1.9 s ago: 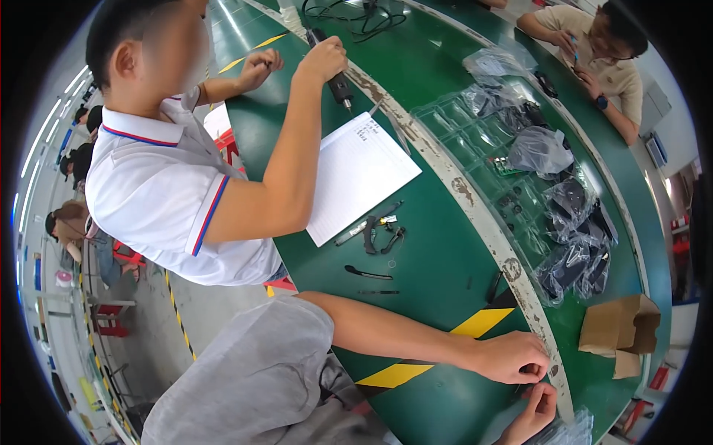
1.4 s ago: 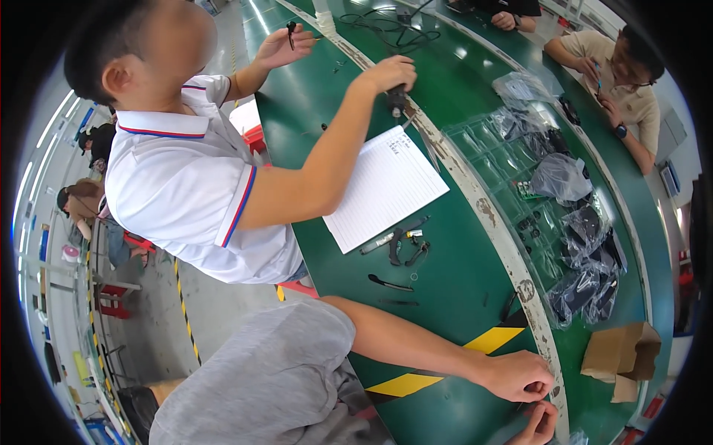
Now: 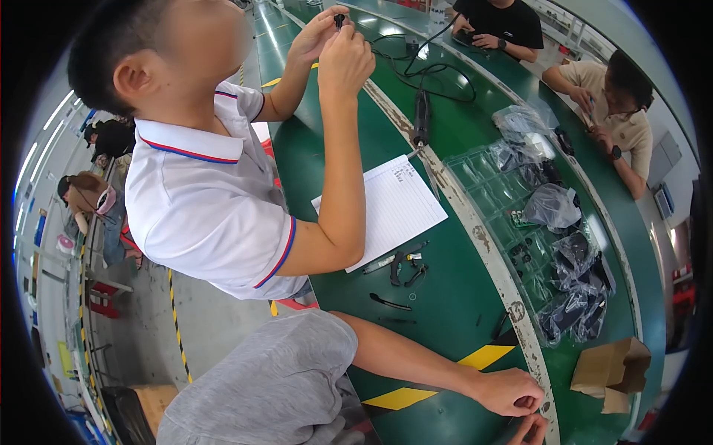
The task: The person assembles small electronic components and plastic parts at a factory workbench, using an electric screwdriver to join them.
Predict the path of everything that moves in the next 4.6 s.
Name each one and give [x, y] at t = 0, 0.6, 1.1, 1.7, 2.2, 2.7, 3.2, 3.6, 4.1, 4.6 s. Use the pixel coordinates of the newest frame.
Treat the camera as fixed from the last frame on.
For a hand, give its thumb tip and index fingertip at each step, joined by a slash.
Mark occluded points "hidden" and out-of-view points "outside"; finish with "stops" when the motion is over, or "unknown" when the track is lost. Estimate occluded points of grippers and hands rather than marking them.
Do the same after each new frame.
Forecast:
left hand: [526, 413]/[523, 409] [526, 411]/[523, 407] [531, 388]/[531, 386] [526, 393]/[528, 390] [530, 404]/[527, 401] stops

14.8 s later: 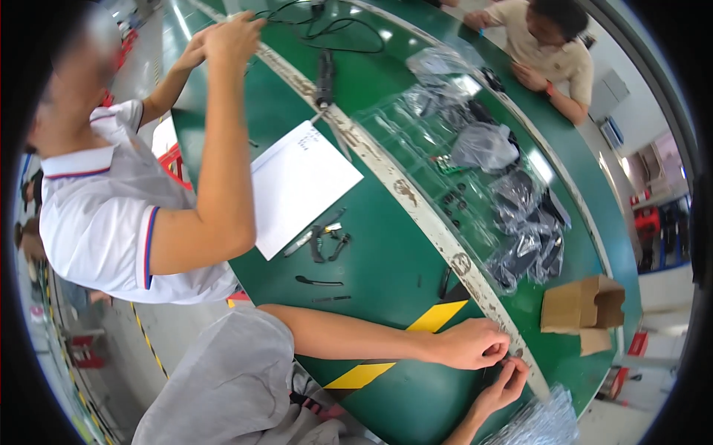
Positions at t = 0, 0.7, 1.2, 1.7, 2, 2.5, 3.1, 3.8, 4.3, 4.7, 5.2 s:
black electric screwdriver: [325, 78] [325, 78] [325, 78] [325, 83] [332, 74] [347, 54] [333, 61] [327, 65] [335, 64] [349, 61] [340, 80]
left hand: [499, 357]/[494, 353] [506, 354]/[498, 353] [505, 349]/[503, 348] [289, 126]/[285, 132] [295, 136]/[293, 131] [387, 101]/[386, 121] [356, 101]/[346, 110] [366, 109]/[355, 119] [366, 97]/[363, 110] [349, 77]/[322, 66] [461, 100]/[445, 77]
right hand: [512, 364]/[509, 362] [520, 358]/[515, 357] [535, 348]/[537, 347] [322, 75]/[344, 80] [326, 75]/[345, 80] [340, 51]/[355, 62] [325, 67]/[358, 56] [328, 75]/[339, 69] [330, 63]/[337, 58] [341, 62]/[351, 66] [329, 73]/[349, 76]

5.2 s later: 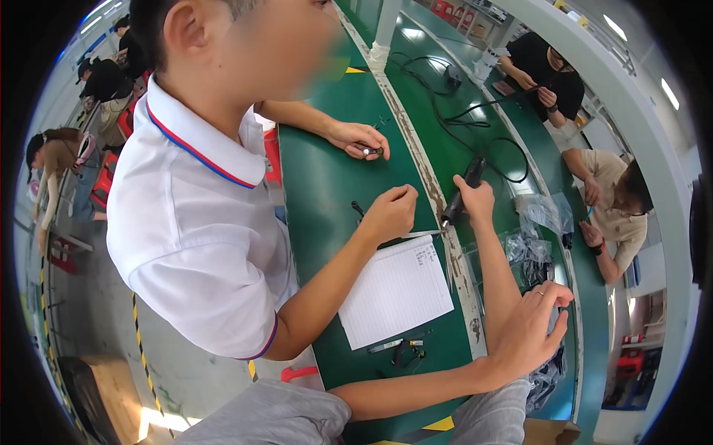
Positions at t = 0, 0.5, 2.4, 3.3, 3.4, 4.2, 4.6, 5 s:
left hand: [563, 313]/[566, 296] [574, 351]/[578, 339] outside [475, 443]/[483, 442] [478, 443]/[485, 441] [480, 444]/[488, 441] outside/[487, 444] outside
right hand: [458, 177]/[468, 185] [469, 195]/[482, 197] outside outside outside outside outside outside

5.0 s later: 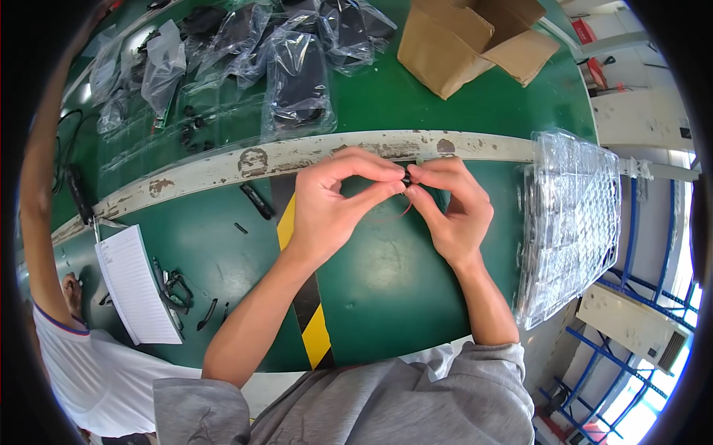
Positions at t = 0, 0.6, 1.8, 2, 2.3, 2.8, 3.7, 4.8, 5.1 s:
small black component with thin wires: [407, 178] [424, 181] [409, 178] [410, 183] [410, 176] hidden hidden hidden hidden
left hand: [395, 187]/[396, 175] [406, 194]/[410, 184] [390, 186]/[400, 177] [392, 187]/[400, 179] [396, 185]/[404, 169] [411, 185]/[415, 167] [421, 175]/[417, 167] [414, 173]/[406, 170] [421, 178]/[416, 173]
right hand: [409, 190]/[415, 171] [424, 189]/[428, 180] [408, 189]/[411, 174] [408, 193]/[412, 180] [412, 188]/[419, 168] [422, 195]/[423, 170] [421, 184]/[427, 169] [431, 171]/[431, 160] [436, 169]/[437, 160]

